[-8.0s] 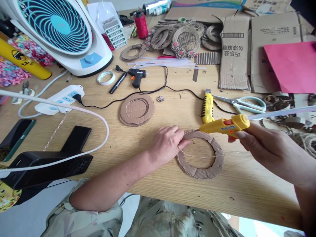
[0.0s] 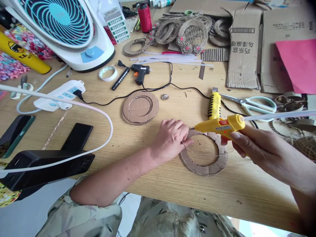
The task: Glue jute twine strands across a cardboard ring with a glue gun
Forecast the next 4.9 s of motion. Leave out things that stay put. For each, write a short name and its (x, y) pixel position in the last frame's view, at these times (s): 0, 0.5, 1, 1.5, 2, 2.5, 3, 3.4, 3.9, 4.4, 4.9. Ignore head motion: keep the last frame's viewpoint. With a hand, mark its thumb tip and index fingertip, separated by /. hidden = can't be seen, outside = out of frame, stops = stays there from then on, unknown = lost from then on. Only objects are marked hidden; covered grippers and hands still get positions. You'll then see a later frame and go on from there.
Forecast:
yellow hot glue gun: (224, 126) (222, 125) (223, 124) (224, 124) (224, 124) (227, 123) (225, 123) (225, 121) (220, 121) (221, 119) (222, 119)
long translucent glue stick: (280, 115) (280, 113) (296, 111) (288, 111) (284, 110) (287, 110) (286, 108) (282, 103) (280, 100) (280, 96) (280, 95)
right hand: (232, 138)/(229, 144) (231, 137)/(228, 144) (232, 135)/(230, 143) (233, 135)/(229, 142) (232, 135)/(229, 142) (234, 134)/(231, 141) (231, 133)/(231, 141) (232, 131)/(234, 139) (228, 131)/(232, 140) (227, 129)/(234, 138) (227, 129)/(234, 137)

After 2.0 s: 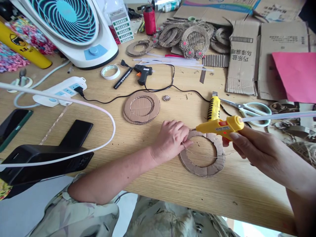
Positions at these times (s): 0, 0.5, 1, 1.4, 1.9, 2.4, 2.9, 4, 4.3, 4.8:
yellow hot glue gun: (224, 126) (227, 126) (224, 126) (224, 124) (220, 124) (221, 122) (222, 122) (222, 124) (232, 122) (244, 121)
jute twine strand: (201, 154) (201, 154) (201, 154) (201, 154) (201, 154) (201, 154) (200, 154) (200, 153) (198, 148) (200, 143)
long translucent glue stick: (279, 116) (282, 115) (282, 113) (278, 109) (276, 106) (276, 102) (276, 102) (276, 107) (287, 110) (302, 117)
left hand: (193, 143)/(184, 140) (192, 144)/(184, 140) (192, 143)/(184, 140) (193, 144)/(184, 140) (193, 143)/(184, 140) (193, 143)/(184, 140) (192, 144)/(184, 141) (193, 144)/(184, 140) (191, 142)/(192, 127) (194, 143)/(188, 135)
right hand: (230, 137)/(227, 144) (233, 137)/(230, 144) (230, 135)/(229, 143) (231, 134)/(232, 141) (227, 133)/(231, 142) (226, 131)/(232, 140) (227, 131)/(232, 139) (230, 134)/(237, 142) (238, 133)/(239, 139) (250, 134)/(240, 136)

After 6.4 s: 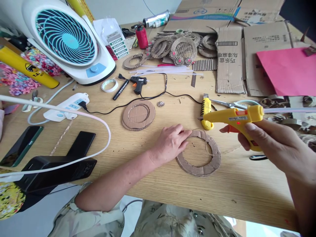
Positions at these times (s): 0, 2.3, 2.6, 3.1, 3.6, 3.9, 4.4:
yellow hot glue gun: (239, 118) (262, 109) (263, 107) (261, 109) (259, 110) (260, 109) (270, 105)
creased cardboard ring: (198, 153) (209, 165) (201, 154) (201, 155) (201, 155) (198, 159) (198, 159)
jute twine strand: (206, 146) (218, 161) (208, 148) stops
long translucent glue stick: (290, 110) (303, 104) (310, 101) (313, 106) outside outside outside
left hand: (186, 141)/(191, 133) (204, 135)/(221, 137) (178, 146)/(181, 136) (187, 150)/(189, 136) (192, 144)/(193, 135) (193, 129)/(193, 118) (174, 97)/(171, 102)
right hand: (245, 127)/(229, 129) (275, 113)/(247, 117) (275, 111)/(249, 118) (273, 112)/(246, 119) (272, 113)/(240, 119) (271, 114)/(239, 119) (281, 109)/(249, 109)

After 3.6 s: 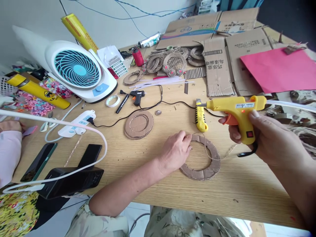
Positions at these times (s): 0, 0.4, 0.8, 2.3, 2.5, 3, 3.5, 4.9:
yellow hot glue gun: (240, 110) (241, 109) (248, 105) (212, 125) (212, 124) (216, 125) (218, 126) (223, 132)
long translucent glue stick: (291, 105) (300, 107) (309, 111) outside outside outside outside outside
left hand: (190, 147)/(191, 138) (187, 133)/(186, 122) (165, 106)/(164, 110) (216, 129)/(212, 125) (214, 128)/(213, 126) (217, 129)/(215, 127) (220, 129)/(217, 128) (226, 135)/(224, 130)
right hand: (250, 112)/(227, 119) (250, 113)/(226, 120) (257, 108)/(233, 110) (237, 151)/(252, 131) (251, 155)/(254, 144) (258, 154)/(264, 146) (258, 154)/(270, 144) (251, 155)/(249, 128)

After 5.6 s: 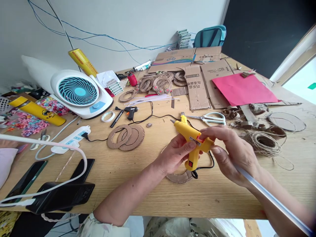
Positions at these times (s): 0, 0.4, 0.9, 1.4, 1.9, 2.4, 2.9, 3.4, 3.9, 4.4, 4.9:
yellow hot glue gun: (194, 137) (193, 140) (191, 138) (189, 136) (186, 132) (190, 132) (217, 116) (204, 130) (189, 140) (190, 140) (186, 141)
creased cardboard ring: (179, 167) (179, 167) (179, 167) (179, 167) (179, 167) (179, 167) (179, 167) (176, 160) stops
jute twine strand: hidden hidden hidden hidden hidden hidden (180, 163) (177, 156) (176, 156) (172, 153) (172, 155)
long translucent glue stick: (262, 189) (266, 186) (265, 181) (267, 170) (263, 166) (267, 135) (243, 110) (228, 120) (213, 128) (209, 129) (205, 130)
left hand: (197, 142)/(199, 139) (198, 144)/(200, 142) (196, 141)/(198, 140) (194, 140)/(196, 139) (191, 136)/(194, 132) (195, 148)/(195, 139) (171, 146)/(176, 137) (167, 149)/(167, 151) (169, 154)/(164, 153) stops
right hand: (212, 150)/(201, 133) (217, 148)/(208, 137) (213, 146)/(208, 123) (229, 137)/(211, 121) (196, 148)/(197, 129) (195, 143)/(191, 144) (216, 124)/(213, 131) (209, 134)/(201, 140) (193, 146)/(193, 151) (193, 147)/(195, 152) (190, 146)/(195, 153)

